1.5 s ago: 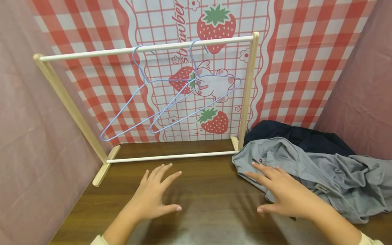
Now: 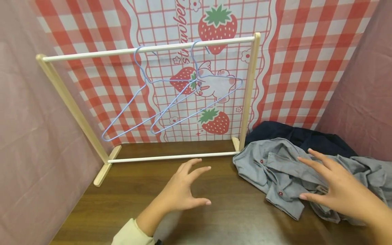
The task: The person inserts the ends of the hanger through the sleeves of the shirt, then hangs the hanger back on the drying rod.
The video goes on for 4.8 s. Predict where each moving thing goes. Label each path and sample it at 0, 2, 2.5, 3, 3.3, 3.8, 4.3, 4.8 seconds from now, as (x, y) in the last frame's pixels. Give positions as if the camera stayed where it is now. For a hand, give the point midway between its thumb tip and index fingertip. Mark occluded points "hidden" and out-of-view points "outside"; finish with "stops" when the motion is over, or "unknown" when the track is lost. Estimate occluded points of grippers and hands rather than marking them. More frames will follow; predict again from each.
gray button-up shirt: (309, 176) (309, 176) (309, 176) (312, 180) (309, 181) (304, 183) (295, 188) (283, 185)
left hand: (214, 184) (249, 168) (251, 163) (257, 164) (257, 167) (268, 169) (275, 173) (270, 169)

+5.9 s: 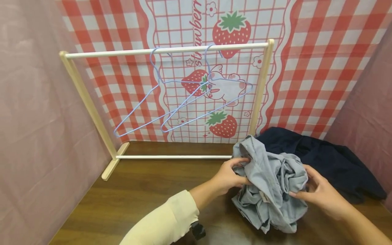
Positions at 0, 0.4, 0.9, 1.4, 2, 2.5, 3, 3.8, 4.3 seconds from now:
gray button-up shirt: (269, 184) (256, 185) (238, 185) (227, 190) (223, 190) (226, 189) (226, 189) (228, 189) (226, 185)
left hand: (254, 170) (240, 173) (224, 175) (213, 180) (210, 182) (206, 180) (197, 179) (199, 174) (192, 164)
right hand: (293, 179) (277, 177) (259, 174) (245, 177) (242, 176) (250, 175) (263, 186) (256, 222) (269, 200)

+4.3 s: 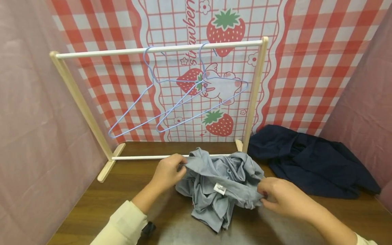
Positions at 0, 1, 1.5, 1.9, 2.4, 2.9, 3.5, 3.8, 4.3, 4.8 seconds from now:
gray button-up shirt: (222, 184) (223, 177) (224, 179) (223, 178) (224, 179) (225, 180) (227, 180) (228, 177) (230, 171) (234, 170)
left hand: (188, 164) (181, 148) (185, 161) (182, 154) (187, 159) (212, 154) (228, 151) (226, 147) (216, 131) (217, 130)
right hand: (265, 198) (275, 147) (272, 145) (272, 147) (281, 165) (277, 177) (279, 187) (283, 183) (310, 161) (335, 144)

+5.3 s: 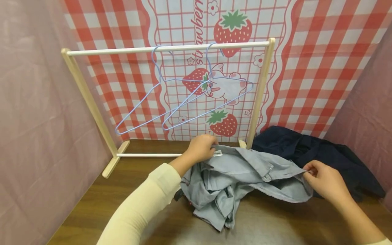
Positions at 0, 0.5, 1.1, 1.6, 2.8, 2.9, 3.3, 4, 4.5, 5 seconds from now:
gray button-up shirt: (235, 179) (235, 179) (234, 180) (234, 180) (244, 178) stops
left hand: (219, 146) (215, 149) (204, 153) (194, 157) (192, 156) (191, 156) (189, 155) (167, 139) (142, 118) (139, 111)
right hand: (307, 172) (298, 178) (276, 170) (264, 168) (287, 141) (287, 141) (287, 143) stops

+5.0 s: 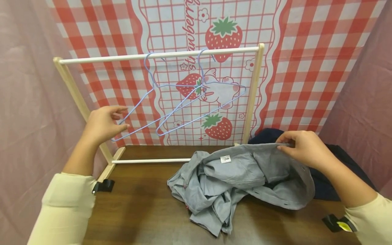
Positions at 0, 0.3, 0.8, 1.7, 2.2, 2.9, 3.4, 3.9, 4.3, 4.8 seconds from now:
light blue wire hanger: (157, 106) (157, 106) (158, 108) (153, 99) (144, 105) (123, 131) (111, 149) (111, 149) (101, 159) (116, 170)
left hand: (133, 117) (135, 116) (134, 120) (128, 115) (116, 122) (92, 149) (74, 169) (72, 170) (59, 178) (70, 188)

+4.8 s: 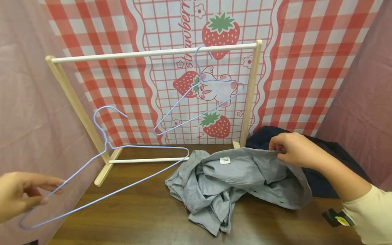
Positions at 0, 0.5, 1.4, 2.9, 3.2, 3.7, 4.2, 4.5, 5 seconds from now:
light blue wire hanger: (111, 171) (141, 169) (199, 169) (230, 157) (230, 156) (232, 158) (237, 160) stops
left hand: (64, 190) (97, 183) (161, 180) (196, 174) (194, 171) (194, 170) (198, 171) (197, 172) (198, 175)
right hand: (277, 153) (277, 150) (276, 137) (243, 162) (258, 140) (252, 140) (257, 145) stops

